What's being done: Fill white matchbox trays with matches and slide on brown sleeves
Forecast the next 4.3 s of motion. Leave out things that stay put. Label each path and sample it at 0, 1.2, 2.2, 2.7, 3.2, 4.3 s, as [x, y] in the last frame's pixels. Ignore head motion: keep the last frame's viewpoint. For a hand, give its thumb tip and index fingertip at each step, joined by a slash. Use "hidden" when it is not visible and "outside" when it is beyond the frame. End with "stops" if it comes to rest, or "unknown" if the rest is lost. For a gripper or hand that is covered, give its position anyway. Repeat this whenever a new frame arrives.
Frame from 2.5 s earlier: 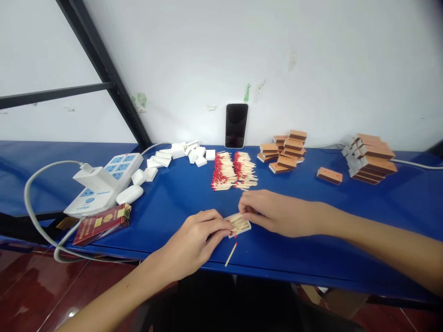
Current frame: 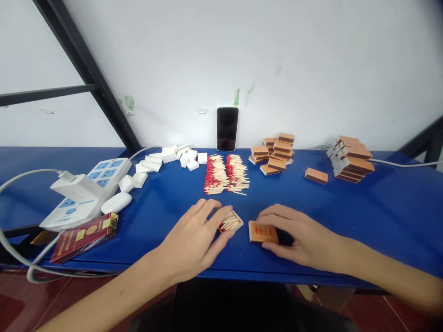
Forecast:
brown matchbox sleeve: [263, 232] [250, 228] [318, 166] [336, 182] [367, 158] hidden
left hand: [231, 230]/[234, 214] [228, 243]/[223, 238] [198, 175]/[195, 170] [195, 161]/[193, 155] [196, 166]/[196, 156] [185, 187]/[191, 178]
right hand: [266, 241]/[255, 227] [251, 243]/[243, 226] [316, 172]/[314, 166] [336, 191]/[331, 180] [366, 163]/[362, 156] [242, 193]/[240, 189]

